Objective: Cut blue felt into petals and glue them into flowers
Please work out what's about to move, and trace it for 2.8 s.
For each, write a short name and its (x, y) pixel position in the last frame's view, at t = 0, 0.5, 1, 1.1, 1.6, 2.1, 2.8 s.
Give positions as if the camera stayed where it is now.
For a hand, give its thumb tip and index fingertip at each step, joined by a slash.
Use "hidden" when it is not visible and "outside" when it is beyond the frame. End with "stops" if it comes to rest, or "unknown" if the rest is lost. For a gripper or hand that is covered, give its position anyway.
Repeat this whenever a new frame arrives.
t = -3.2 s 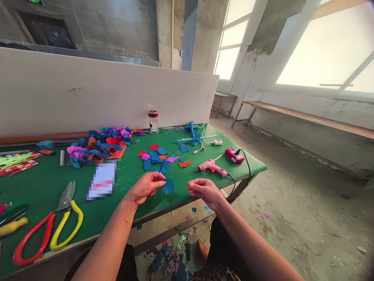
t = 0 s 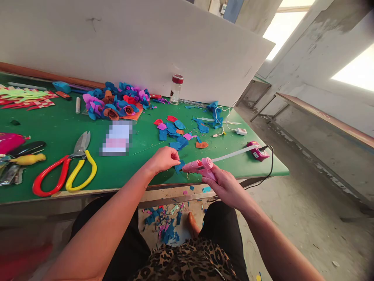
right hand: (207, 179)/(195, 169) (207, 179)/(194, 168) (208, 179)/(195, 169) (208, 178)/(197, 167) (210, 176)/(204, 170) (212, 175)/(200, 167) (209, 177)/(200, 167)

